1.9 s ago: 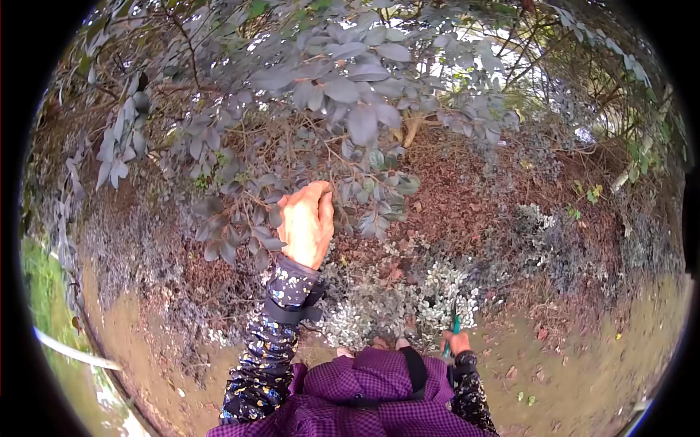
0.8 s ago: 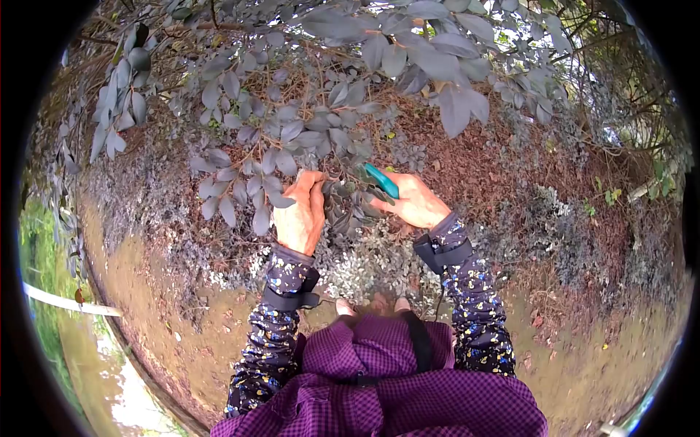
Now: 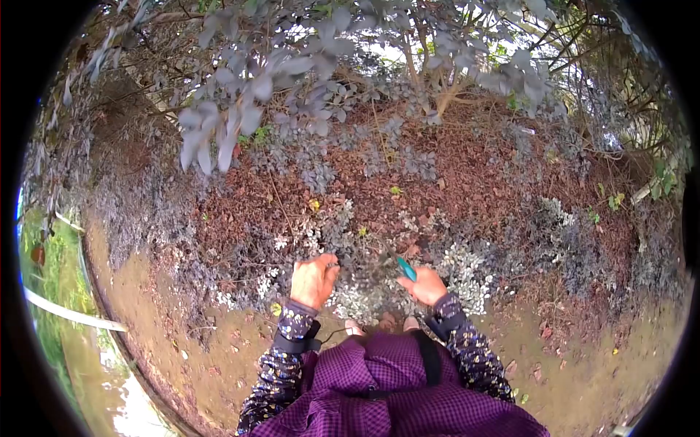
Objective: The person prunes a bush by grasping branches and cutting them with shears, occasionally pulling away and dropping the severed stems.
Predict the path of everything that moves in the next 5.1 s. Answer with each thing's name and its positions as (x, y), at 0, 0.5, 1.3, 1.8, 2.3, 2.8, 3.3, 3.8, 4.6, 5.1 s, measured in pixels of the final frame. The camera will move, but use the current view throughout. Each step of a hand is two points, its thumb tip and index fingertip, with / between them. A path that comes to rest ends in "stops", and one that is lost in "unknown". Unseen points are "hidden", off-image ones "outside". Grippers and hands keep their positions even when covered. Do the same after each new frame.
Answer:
teal-handled pruning shears: (404, 267) (452, 328) (412, 257) (309, 226) (305, 231) (309, 226) (371, 247) (379, 265) (383, 279) (324, 253)
forked sprig with purple leaves: (221, 126) (221, 126) (302, 174) (284, 195) (290, 200) (289, 209) hidden hidden hidden hidden
sprig with broad dark leaves: hidden hidden hidden hidden hidden hidden hidden hidden (250, 121) (264, 276)
left hand: (334, 262)/(332, 257) (262, 229)/(304, 227) (263, 177)/(285, 194) (237, 211)/(249, 224) (243, 217)/(256, 235) (251, 223)/(261, 241) (229, 220)/(269, 219) (144, 216)/(166, 192) (192, 181)/(184, 116) (259, 307)/(255, 291)
right hand: (402, 278)/(408, 281) (445, 335)/(453, 338) (408, 283)/(410, 282) (296, 250)/(309, 236) (286, 241)/(299, 241) (298, 249)/(304, 247) (361, 264)/(364, 267) (373, 279)/(377, 285) (378, 301)/(377, 298) (320, 288)/(313, 271)

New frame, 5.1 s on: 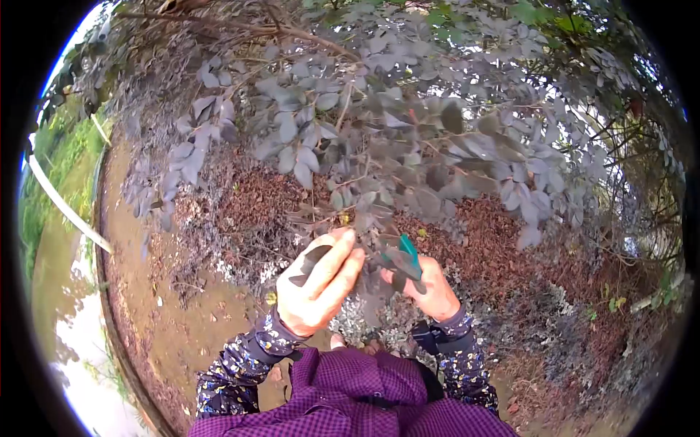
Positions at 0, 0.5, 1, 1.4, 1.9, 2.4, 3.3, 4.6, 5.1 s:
teal-handled pruning shears: (404, 247) (412, 232) (401, 236) (404, 233) (402, 229) (403, 228) (423, 257) (352, 249) (318, 219)
sprig with broad dark leaves: (366, 243) (376, 260) (353, 250) (346, 247) (345, 253) (340, 244) hidden hidden hidden
left hand: (343, 268)/(357, 250) (357, 299)/(369, 275) (340, 294)/(348, 264) (335, 283)/(340, 260) (334, 288)/(341, 267) (328, 275)/(335, 251) (325, 222)/(344, 186) (248, 207)/(246, 187) (246, 215)/(243, 194)
right hand: (392, 273)/(384, 260) (398, 248)/(395, 240) (391, 254)/(387, 247) (387, 253)/(385, 243) (383, 247)/(385, 237) (386, 241)/(388, 239) (411, 271)/(412, 276) (342, 275)/(344, 263) (304, 246)/(313, 232)

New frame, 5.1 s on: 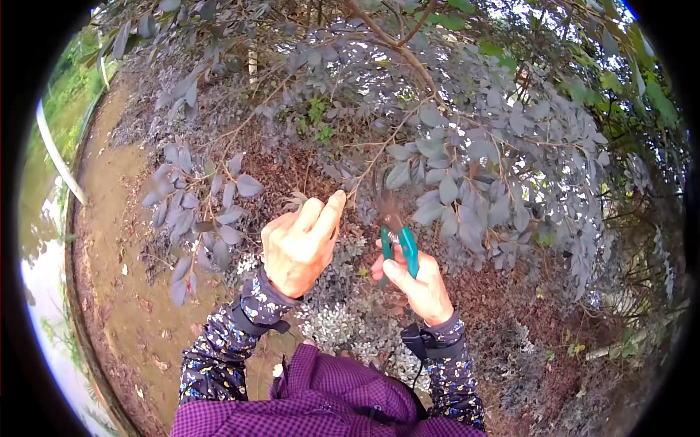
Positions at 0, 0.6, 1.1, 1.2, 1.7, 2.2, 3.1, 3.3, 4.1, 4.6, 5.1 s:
teal-handled pruning shears: (397, 235) (397, 225) (389, 235) (390, 239) (383, 250) (384, 261) (404, 221) (384, 189) (389, 167) (374, 169) (351, 130)
long woody branch with leafy shoots: hidden hidden hidden hidden hidden hidden outside (251, 47) (234, 81) (206, 106) (227, 154)
left hand: (325, 215)/(340, 193) (322, 217)/(335, 198) (333, 217)/(332, 187) (320, 208)/(325, 189) (345, 45)/(396, 8) unknown
right hand: (385, 261)/(381, 246) (388, 249)/(383, 247) (383, 255)/(378, 253) (384, 258)/(379, 256) (380, 271)/(374, 271) (381, 279)/(375, 281) (404, 259)/(378, 245) (390, 226)/(349, 215) (391, 193)/(353, 209) (365, 205)/(351, 198) (344, 153)/(319, 162)

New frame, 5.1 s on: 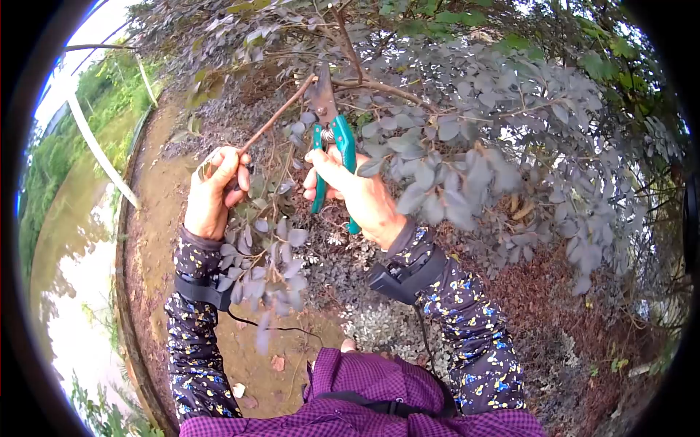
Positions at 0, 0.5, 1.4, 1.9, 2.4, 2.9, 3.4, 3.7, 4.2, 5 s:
teal-handled pruning shears: (329, 129) (326, 127) (410, 288) (442, 326) (444, 324) (440, 331) (446, 334) (440, 333) (468, 329) (501, 210)
long woody branch with leafy shoots: (235, 158) (230, 167) (277, 282) (398, 248) hidden hidden hidden hidden hidden hidden
bushy sprig with gray-purple leaves: hidden hidden hidden hidden (617, 116) (617, 116) (617, 116) (620, 120) (558, 199) (465, 219)
left hand: (232, 149)/(244, 156) (229, 158)/(239, 166) (269, 273)/(270, 276) (384, 242)/(383, 225) (460, 274)/(468, 271) (592, 194)/(605, 200) (630, 132)/(640, 159) (616, 102)/(647, 131) (554, 217)/(547, 246) (430, 229)/(418, 255)
right hand: (321, 149)/(308, 159) (320, 146)/(313, 166) (401, 301)/(402, 302) (428, 332)/(431, 344) (430, 329)/(434, 341) (429, 333)/(431, 349) (434, 339)/(435, 352) (428, 339)/(431, 353) (457, 333)/(452, 336) (491, 228)/(477, 229)

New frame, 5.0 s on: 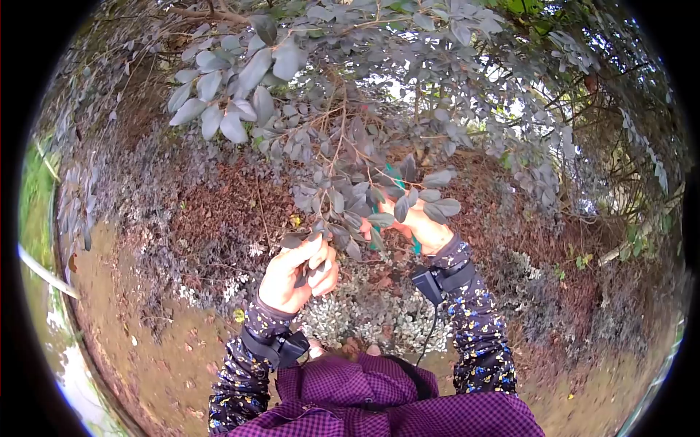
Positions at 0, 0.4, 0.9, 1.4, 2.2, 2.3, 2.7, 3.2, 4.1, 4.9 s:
teal-handled pruning shears: (390, 177) (376, 168) (375, 168) (391, 245) (447, 299) (450, 298) (463, 264) (472, 164) (475, 149) (450, 244)
bushy sprig with gray-purple leaves: (350, 202) (344, 206) (337, 213) (324, 253) hidden hidden hidden hidden hidden hidden
slender sprig with gray leaves: hidden hidden hidden hidden hidden (527, 145) (456, 178) (450, 170) (433, 169) (427, 203)
left hand: (312, 230)/(310, 262) (304, 233)/(301, 266) (297, 236)/(296, 269) (298, 265)/(298, 287) (509, 143)/(521, 170) (519, 131)/(529, 153) (447, 172)/(450, 180) (440, 167)/(440, 172) (418, 166)/(422, 171) (417, 198)/(417, 209)
right hand: (385, 200)/(371, 205) (380, 186)/(368, 187) (389, 191)/(379, 197) (388, 263)/(381, 264) (443, 307)/(433, 308) (446, 307)/(436, 308) (457, 278)/(452, 278) (465, 173)/(458, 181) (471, 146)/(465, 158) (443, 248)/(442, 256)

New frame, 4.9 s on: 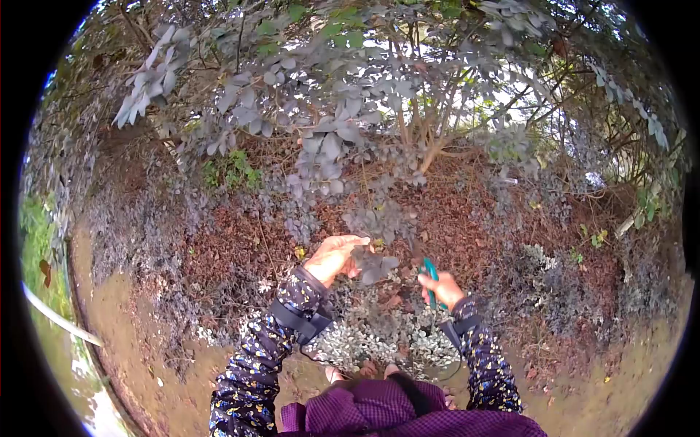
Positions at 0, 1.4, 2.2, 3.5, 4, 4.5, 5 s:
teal-handled pruning shears: (429, 269) (428, 259) (352, 252) (363, 320) (422, 378) (430, 416) (451, 384)
short sprig with purple-gray leaves: (323, 158) (306, 227) (289, 226) (296, 306) (315, 306) hidden hidden
left hand: (364, 238)/(369, 248) (348, 238)/(351, 255) (302, 252)/(307, 267) (285, 322)/(285, 332) (313, 324)/(305, 306) (335, 351)/(338, 342) (314, 430)/(310, 424)
right hand: (420, 275)/(422, 283) (419, 272)/(415, 276) (346, 276)/(345, 268) (357, 332)/(373, 332) (416, 384)/(422, 394) (420, 418)/(422, 423) (447, 394)/(447, 393)

